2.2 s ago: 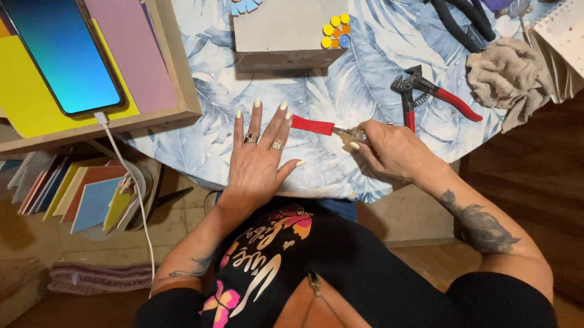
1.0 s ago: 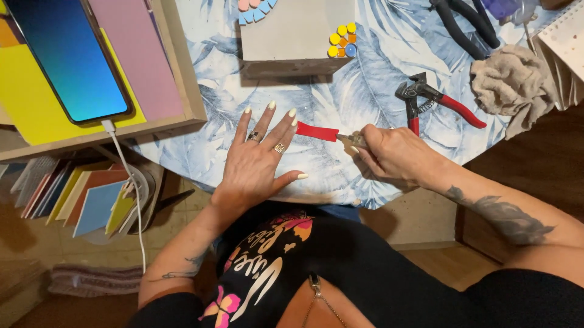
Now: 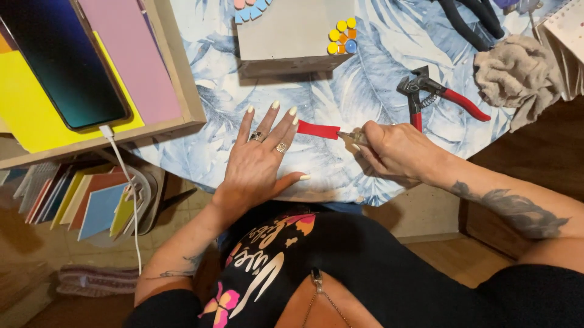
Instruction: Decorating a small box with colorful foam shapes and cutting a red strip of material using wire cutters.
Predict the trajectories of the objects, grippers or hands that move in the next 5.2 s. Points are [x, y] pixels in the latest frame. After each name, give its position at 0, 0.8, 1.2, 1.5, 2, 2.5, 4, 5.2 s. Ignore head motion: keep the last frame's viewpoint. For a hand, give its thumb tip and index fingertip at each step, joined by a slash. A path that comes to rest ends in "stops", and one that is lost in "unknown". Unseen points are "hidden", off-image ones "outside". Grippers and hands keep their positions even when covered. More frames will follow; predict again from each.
red glass strip: [318, 130] [318, 130] [318, 130] [318, 130] [318, 130] [318, 130] [318, 130] [306, 126]
clear-handled glass cutter: [361, 138] [358, 137] [354, 135] [353, 135] [348, 134] [346, 135] [328, 130] [350, 136]
left hand: [306, 177]/[297, 121] [305, 177]/[297, 120] [304, 178]/[296, 121] [303, 179]/[296, 121] [301, 175]/[294, 120] [300, 170]/[294, 120] [302, 171]/[292, 122] [290, 139]/[293, 120]
right hand: [361, 148]/[373, 140] [358, 147]/[367, 139] [353, 147]/[363, 139] [352, 146]/[360, 139] [345, 145]/[353, 137] [344, 146]/[353, 135] [322, 140]/[332, 133] [364, 149]/[375, 131]

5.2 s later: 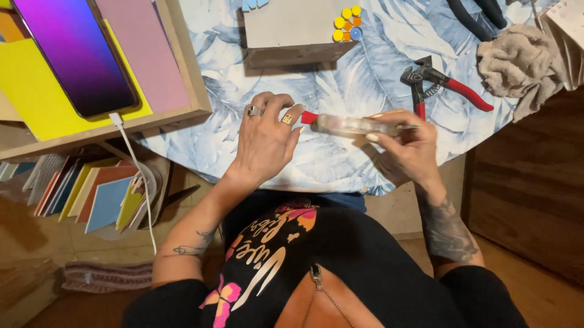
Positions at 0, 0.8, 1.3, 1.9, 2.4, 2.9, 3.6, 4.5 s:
red glass strip: [310, 118] [324, 125] [364, 117] [415, 29] [409, 46] [357, 98] [330, 101] [324, 102]
clear-handled glass cutter: [354, 126] [364, 148] stops
black-handled pliers: [473, 9] [473, 9] outside [508, 21] [465, 92] [418, 125] [384, 122] [378, 119]
left hand: [296, 128]/[299, 109] [311, 129]/[315, 123] [379, 125]/[385, 112] [425, 24]/[426, 16] [421, 34]/[417, 34] [361, 87]/[355, 89] [323, 94]/[321, 96] [312, 96]/[312, 97]
right hand: [368, 137]/[379, 119] [426, 112]/[430, 101] [457, 14]/outside [530, 50]/[516, 67] [494, 115]/[481, 110] [450, 139]/[452, 152] [410, 133]/[418, 148] [397, 130]/[405, 145]

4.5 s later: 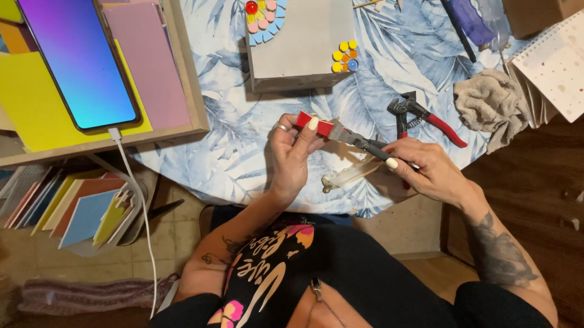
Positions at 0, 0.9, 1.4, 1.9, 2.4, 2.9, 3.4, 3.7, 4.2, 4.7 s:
black-handled pliers: [369, 146] [377, 150] [376, 153] [375, 151] [401, 153] [395, 147] [387, 149] [385, 150] stops
left hand: [310, 123]/[309, 123] [323, 125]/[324, 122] [325, 126]/[325, 129] [321, 121]/[323, 123] [328, 130]/[323, 124] [325, 136]/[328, 129] [315, 125]/[314, 107] stops
right hand: [387, 159]/[394, 172] [398, 173]/[393, 154] [396, 172]/[390, 167] [390, 174]/[397, 155] [416, 180]/[412, 182] [412, 169]/[414, 181] [404, 170]/[410, 182] [403, 170]/[406, 179] stops

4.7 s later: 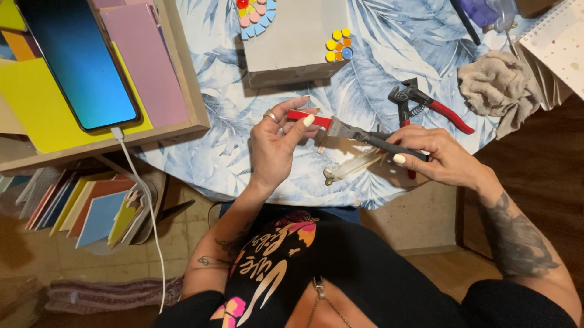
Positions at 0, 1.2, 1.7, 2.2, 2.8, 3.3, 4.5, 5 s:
red glass strip: [312, 119] [311, 118] [311, 119] [313, 118] [312, 118] [310, 117] [297, 124] [296, 125]
black-handled pliers: [375, 139] [372, 137] [373, 138] [375, 138] [375, 139] [372, 137] [396, 106] [396, 106]
thin glass offcut: [321, 148] [321, 148] [321, 148] [321, 148] [321, 148] [321, 148] [321, 148] [328, 135]
left hand: [308, 119]/[306, 100] [308, 119]/[310, 115] [308, 120]/[310, 116] [310, 119]/[312, 115] [310, 120]/[312, 117] [309, 117]/[311, 114] [294, 125]/[295, 119] [291, 124]/[294, 120]
right hand: [395, 159]/[402, 169] [395, 157]/[397, 167] [394, 159]/[401, 170] [396, 157]/[397, 165] [407, 156]/[390, 143] [401, 154]/[388, 133] [339, 139]/[332, 137] [346, 134]/[342, 129]

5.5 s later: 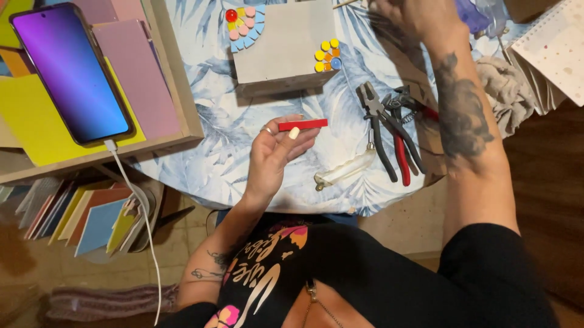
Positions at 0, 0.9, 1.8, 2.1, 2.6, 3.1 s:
red glass strip: [303, 125] [306, 137] [312, 138] [309, 140] [315, 138] [309, 131]
clear-handled glass cutter: [348, 169] [408, 105] [443, 82] stops
black-handled pliers: [383, 123] [383, 123] [385, 117] [386, 89] [393, 41] [393, 42]
red-handled tile nippers: [406, 113] [406, 113] [406, 113] [406, 113] [406, 113] [433, 115]
left hand: [294, 130]/[299, 119] [305, 140]/[304, 130] [311, 140]/[310, 131] [309, 142]/[308, 133] [313, 140]/[314, 131] [308, 131]/[308, 124]

